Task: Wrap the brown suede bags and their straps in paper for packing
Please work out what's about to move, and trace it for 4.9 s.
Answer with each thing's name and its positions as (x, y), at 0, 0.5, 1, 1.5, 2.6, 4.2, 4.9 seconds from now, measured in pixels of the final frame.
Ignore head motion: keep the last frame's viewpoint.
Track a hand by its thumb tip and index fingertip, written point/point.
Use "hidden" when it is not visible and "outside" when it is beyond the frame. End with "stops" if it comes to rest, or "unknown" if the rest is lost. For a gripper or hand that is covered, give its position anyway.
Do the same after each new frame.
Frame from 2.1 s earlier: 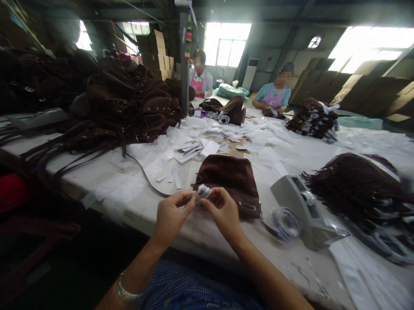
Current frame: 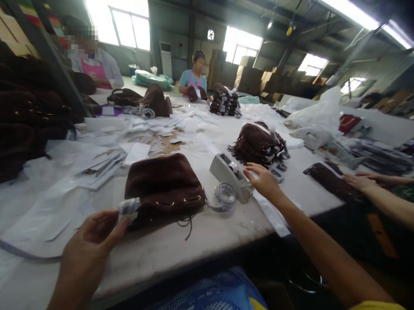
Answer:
coiled paper-wrapped bag strap: (129, 209) (126, 212) (123, 211) (134, 204) stops
right hand: (241, 172)/(241, 171) (259, 176)/(255, 177) (250, 193)/(249, 197) (134, 222)/(135, 222) (140, 224)/(140, 224) outside (133, 213)/(136, 217)

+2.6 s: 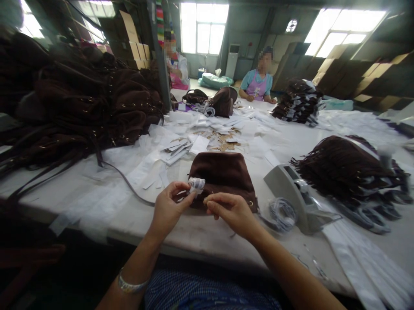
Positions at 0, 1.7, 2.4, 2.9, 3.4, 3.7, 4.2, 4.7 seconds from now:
coiled paper-wrapped bag strap: (196, 186) (195, 186) (197, 186) (197, 190) (195, 191) (197, 193) stops
left hand: (195, 194)/(188, 189) (195, 195)/(187, 189) (195, 196)/(188, 189) (194, 198)/(189, 191) (195, 200)/(191, 193) stops
right hand: (208, 205)/(204, 204) (212, 277)/(207, 282) (200, 193)/(200, 198) (204, 195)/(198, 194) (204, 194)/(198, 195) (205, 197)/(200, 201) (206, 196)/(202, 195) (203, 198)/(207, 195)

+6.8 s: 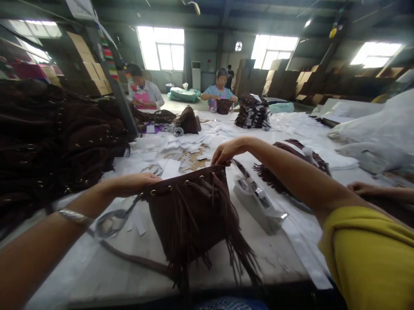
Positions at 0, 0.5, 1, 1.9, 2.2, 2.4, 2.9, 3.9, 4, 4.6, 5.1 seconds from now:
brown suede fringed bag: (191, 215) (194, 204) (194, 214) (196, 216) (196, 220) (191, 215) (192, 217) (192, 222) stops
coiled paper-wrapped bag strap: (111, 224) (140, 211) stops
right hand: (217, 166)/(212, 167) (236, 199)/(229, 195) (219, 217)/(221, 205) (217, 229)/(218, 218) (219, 233)/(221, 225) (221, 231)/(219, 226) (222, 232)/(219, 229) (237, 240)/(228, 226) (230, 246)/(219, 236) (204, 258)/(195, 236) (199, 259)/(192, 228)

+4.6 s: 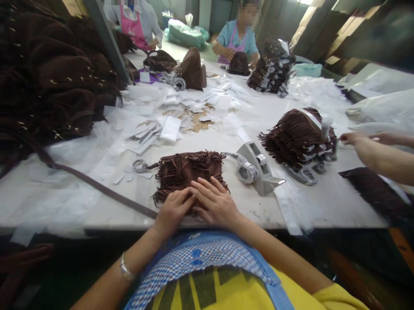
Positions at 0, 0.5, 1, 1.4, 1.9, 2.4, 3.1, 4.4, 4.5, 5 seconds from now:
brown suede fringed bag: (191, 179) (190, 181) (190, 182) (190, 181) (191, 183) (191, 184) (190, 188) (197, 182) (197, 182) (192, 187)
left hand: (187, 202)/(195, 194) (170, 198)/(166, 187) (157, 206)/(162, 209) (167, 202)/(176, 196) (149, 211)/(160, 203) (201, 195)/(202, 179) (199, 195)/(192, 178) (199, 185)/(199, 177) (199, 184)/(199, 175) (196, 182)/(197, 174)
right hand: (203, 208)/(195, 191) (196, 208)/(192, 184) (204, 200)/(194, 182) (204, 200)/(191, 190) (206, 203)/(194, 188) (214, 201)/(209, 185) (224, 172)/(220, 161) (218, 194)/(223, 184) (214, 191)/(221, 183) (221, 186)/(215, 186)

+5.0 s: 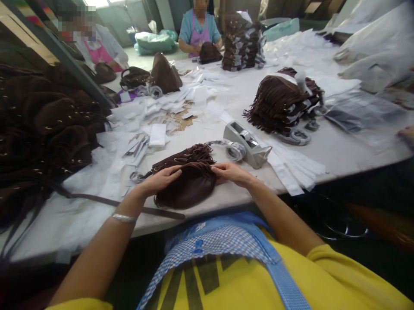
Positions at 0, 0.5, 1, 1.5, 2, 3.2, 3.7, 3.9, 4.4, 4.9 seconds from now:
brown suede fringed bag: (184, 178) (186, 175) (185, 177) (186, 179) (186, 181) (183, 173) (178, 173) (177, 170) (180, 172) (178, 167)
left hand: (184, 172)/(188, 166) (178, 185)/(189, 176) (193, 197)/(197, 184) (199, 208)/(210, 194) (194, 209)/(189, 192) (176, 177)/(180, 169) (159, 162)/(164, 159) (161, 161)/(164, 163) (163, 164)/(164, 169) (158, 163)/(159, 164)
right hand: (210, 170)/(207, 172) (215, 176)/(214, 172) (218, 179)/(215, 174) (232, 179)/(223, 172) (217, 189)/(211, 177) (189, 166)/(185, 163) (190, 164)/(185, 158) (184, 150)/(178, 149) (181, 154)/(182, 157) (180, 153)/(181, 156)

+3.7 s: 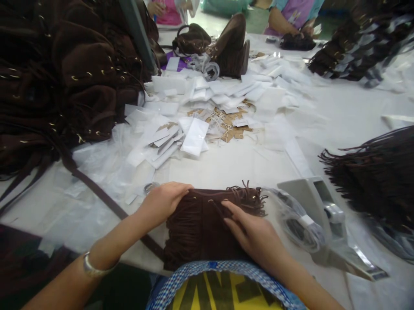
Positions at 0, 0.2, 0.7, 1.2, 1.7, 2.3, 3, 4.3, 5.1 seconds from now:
brown suede fringed bag: (208, 226) (209, 222) (210, 221) (211, 218) (213, 218) (212, 228) (206, 231) (212, 228) (219, 227)
left hand: (188, 192)/(194, 187) (189, 190)/(191, 189) (191, 193)/(188, 198) (186, 197)/(186, 194) (211, 227)/(221, 218) (186, 224)/(194, 219) (175, 221)/(175, 215) (199, 195)/(204, 188) (228, 218)/(220, 210)
right hand: (229, 219)/(223, 203) (231, 196)/(221, 187) (219, 188)/(217, 191) (220, 190)/(219, 193) (218, 199)/(217, 201) (198, 199)/(196, 199) (197, 197)/(198, 196) (233, 199)/(224, 186) (276, 136)/(280, 133)

